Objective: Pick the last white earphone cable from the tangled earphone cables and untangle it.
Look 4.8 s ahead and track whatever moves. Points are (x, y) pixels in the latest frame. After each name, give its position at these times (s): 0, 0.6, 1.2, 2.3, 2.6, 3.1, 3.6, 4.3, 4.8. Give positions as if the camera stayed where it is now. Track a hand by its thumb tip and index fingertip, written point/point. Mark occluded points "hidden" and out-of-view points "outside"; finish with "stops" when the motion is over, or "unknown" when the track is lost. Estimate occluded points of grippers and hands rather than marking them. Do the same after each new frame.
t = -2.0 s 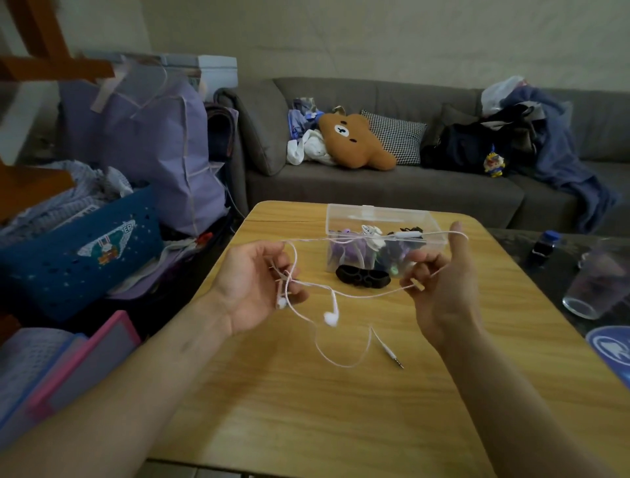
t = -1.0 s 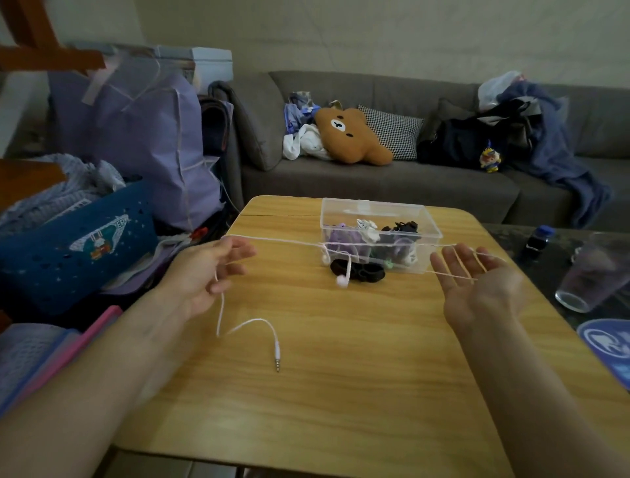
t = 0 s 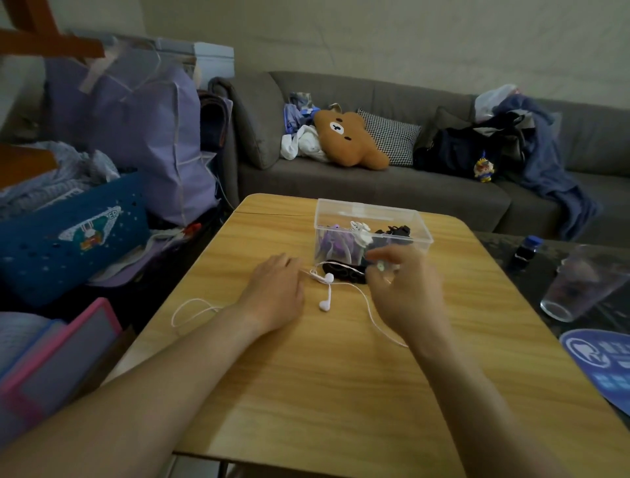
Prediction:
white earphone cable: (327, 281) (321, 264) (336, 263) (341, 272) (341, 283) (338, 272) (343, 292) (317, 293) (327, 285)
left hand: (302, 275)/(305, 258) (307, 255)/(308, 252) (237, 232)/(245, 235) (209, 199)/(222, 213) (266, 235)/(268, 204) (325, 256)/(326, 261) (336, 276)/(335, 273) (332, 264)/(328, 267) (330, 273)/(335, 262)
right hand: (371, 263)/(366, 249) (338, 264)/(333, 272) (357, 263)/(351, 273) (362, 260)/(359, 284) (358, 255)/(352, 270) (356, 262)/(350, 262) (345, 278)/(349, 257) (331, 278)/(341, 254) (346, 272)/(355, 251)

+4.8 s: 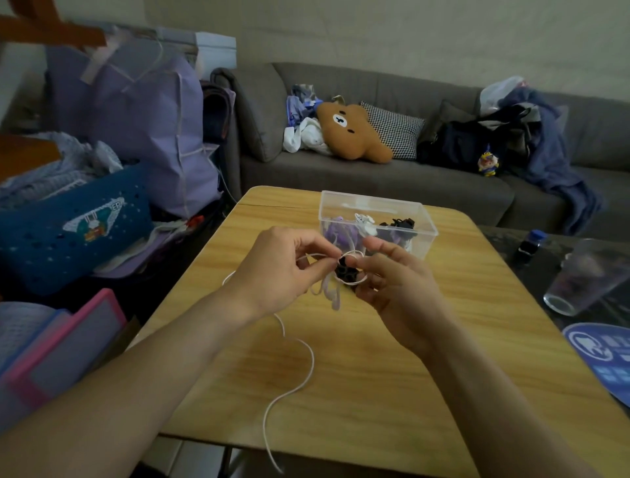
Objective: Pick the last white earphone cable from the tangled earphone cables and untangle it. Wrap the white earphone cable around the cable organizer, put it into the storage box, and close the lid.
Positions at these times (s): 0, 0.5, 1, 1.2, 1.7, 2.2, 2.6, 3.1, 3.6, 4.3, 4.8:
white earphone cable: (333, 276) (322, 281) (321, 270) (320, 257) (308, 261) (323, 276) (343, 248) (321, 264) (340, 354) (372, 276) (367, 266)
left hand: (336, 264)/(340, 253) (308, 255)/(319, 257) (304, 244)/(313, 248) (314, 242)/(326, 242) (288, 241)/(288, 247) (318, 242)/(315, 257) (305, 238)/(310, 254) (270, 256)/(281, 251) (397, 313)/(394, 282) (367, 275)/(362, 286) (347, 272)/(332, 295)
right hand: (351, 263)/(360, 242) (343, 281)/(329, 272) (332, 278)/(330, 280) (316, 287)/(318, 269) (350, 266)/(357, 266) (328, 273)/(320, 270) (385, 227)/(378, 243) (405, 228)/(383, 212) (405, 228)/(383, 213) (472, 251)/(478, 294) (442, 250)/(448, 272)

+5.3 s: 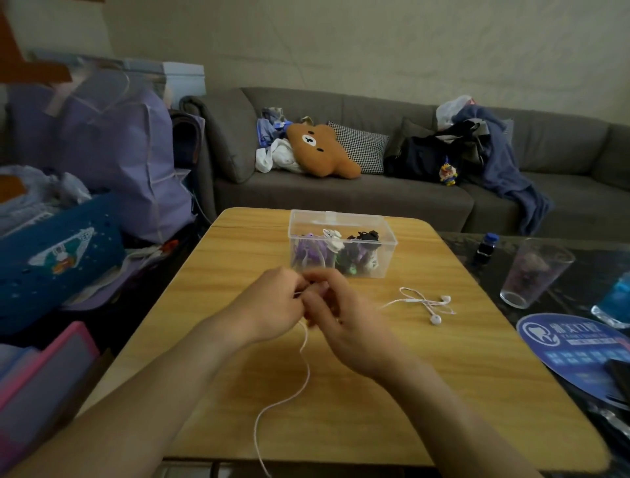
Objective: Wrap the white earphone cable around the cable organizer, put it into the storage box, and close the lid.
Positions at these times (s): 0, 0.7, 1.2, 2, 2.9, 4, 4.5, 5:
white earphone cable: (305, 320) (348, 295) (375, 285) (335, 273) (354, 299) (323, 278) (337, 294) (320, 290)
left hand: (325, 287)/(316, 315) (330, 289)/(322, 312) (320, 277)/(307, 308) (333, 275)/(347, 280) (329, 286)/(335, 289) (321, 275)/(334, 271) (324, 290)/(333, 305) (322, 262)/(335, 268)
right hand: (299, 297)/(297, 281) (381, 269)/(384, 252) (424, 257)/(422, 263) (339, 283)/(342, 309) (314, 335)/(318, 347) (320, 299)/(326, 320) (349, 283)/(348, 290) (315, 311)/(313, 324)

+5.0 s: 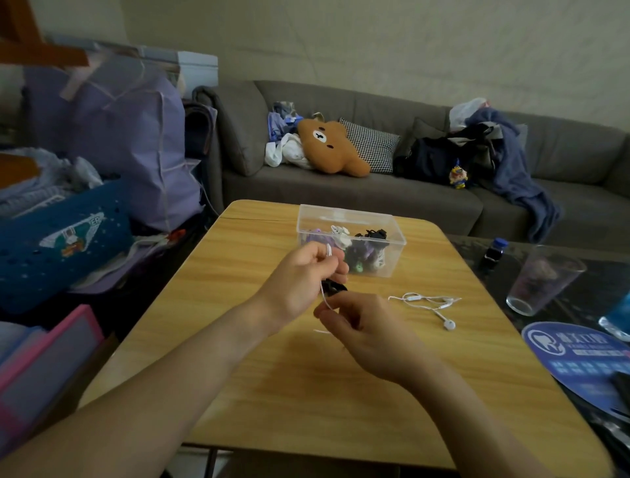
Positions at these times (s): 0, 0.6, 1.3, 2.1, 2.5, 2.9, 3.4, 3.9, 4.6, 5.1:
white earphone cable: (327, 286) (335, 256) (349, 278) (342, 290) (353, 261) (344, 282) (352, 293) (332, 300) (329, 271) (314, 276)
left hand: (330, 258)/(343, 264) (313, 226)/(336, 234) (345, 258)/(329, 285) (353, 294)/(322, 306) (292, 235)/(283, 265) (277, 245)/(266, 273) (355, 280)/(340, 313) (341, 270)/(315, 294) (344, 278)/(346, 284) (310, 261)/(287, 289)
right hand: (322, 306)/(318, 319) (356, 284)/(346, 305) (371, 276)/(370, 295) (372, 290)/(387, 280) (432, 279)/(444, 280) (486, 275)/(490, 281) (353, 275)/(346, 269) (350, 294)/(354, 305) (310, 307)/(318, 322) (350, 284)/(353, 294)

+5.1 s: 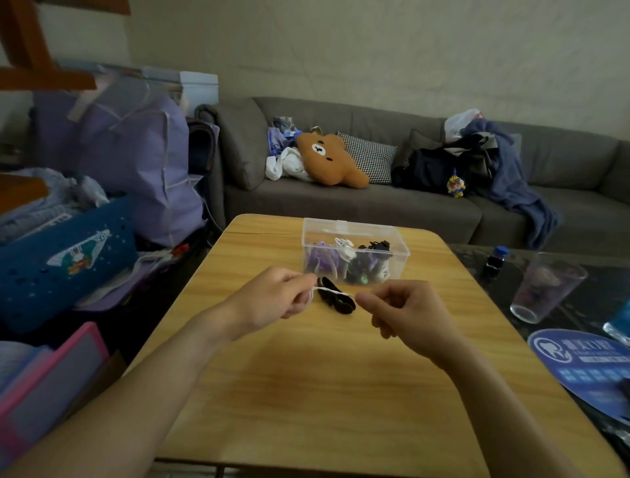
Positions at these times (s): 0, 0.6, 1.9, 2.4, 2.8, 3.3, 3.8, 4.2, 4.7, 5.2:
white earphone cable: (323, 290) (326, 292) (296, 249) (295, 255) (334, 274) (325, 267) (334, 300) (330, 281) (316, 264) (333, 284)
left hand: (318, 275)/(297, 304) (332, 288)/(301, 307) (277, 224)/(276, 242) (260, 240)/(259, 261) (335, 262)/(327, 282) (309, 246)/(330, 261) (329, 286)/(329, 314) (321, 263)/(325, 280) (328, 270)/(331, 272) (331, 270)/(323, 303)
right hand: (358, 296)/(361, 306) (377, 270)/(375, 269) (328, 278)/(324, 302) (397, 259)/(391, 295) (333, 293)/(329, 291) (347, 286)/(340, 295) (343, 284)/(347, 309) (359, 279)/(354, 300) (313, 312)/(305, 318) (332, 288)/(320, 276)

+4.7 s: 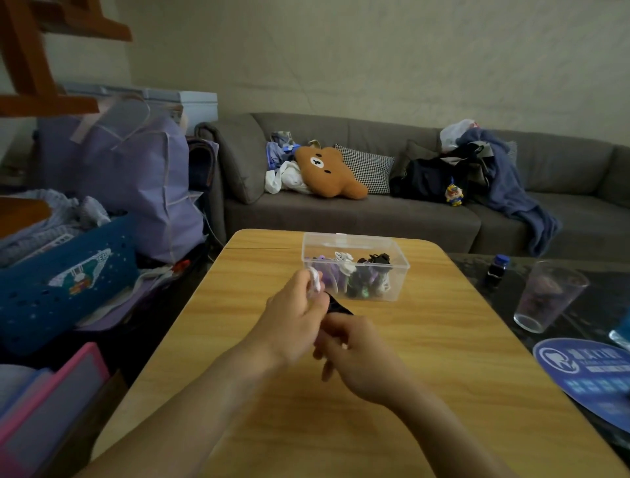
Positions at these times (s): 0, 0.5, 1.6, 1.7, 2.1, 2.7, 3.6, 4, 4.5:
white earphone cable: (316, 281) (333, 301) (381, 303) (378, 309) (366, 301) (328, 299) (348, 306) (358, 301) (349, 296)
black cable organizer: (337, 307) (337, 307) (337, 307) (342, 311) (334, 321) (301, 298) (336, 309) (343, 298) (342, 304)
left hand: (327, 287)/(331, 288) (330, 286)/(323, 320) (341, 295)/(310, 293) (351, 302)/(319, 296) (346, 336)/(334, 296) (322, 300)/(318, 292) (358, 310)/(355, 297) (363, 300)/(358, 287) (345, 301)/(350, 298)
right hand: (314, 329)/(306, 336) (332, 304)/(320, 293) (390, 306)/(382, 310) (385, 310)/(379, 315) (375, 297)/(358, 306) (330, 293)/(308, 296) (349, 316)/(347, 308) (345, 304)/(329, 303) (351, 297)/(353, 304)

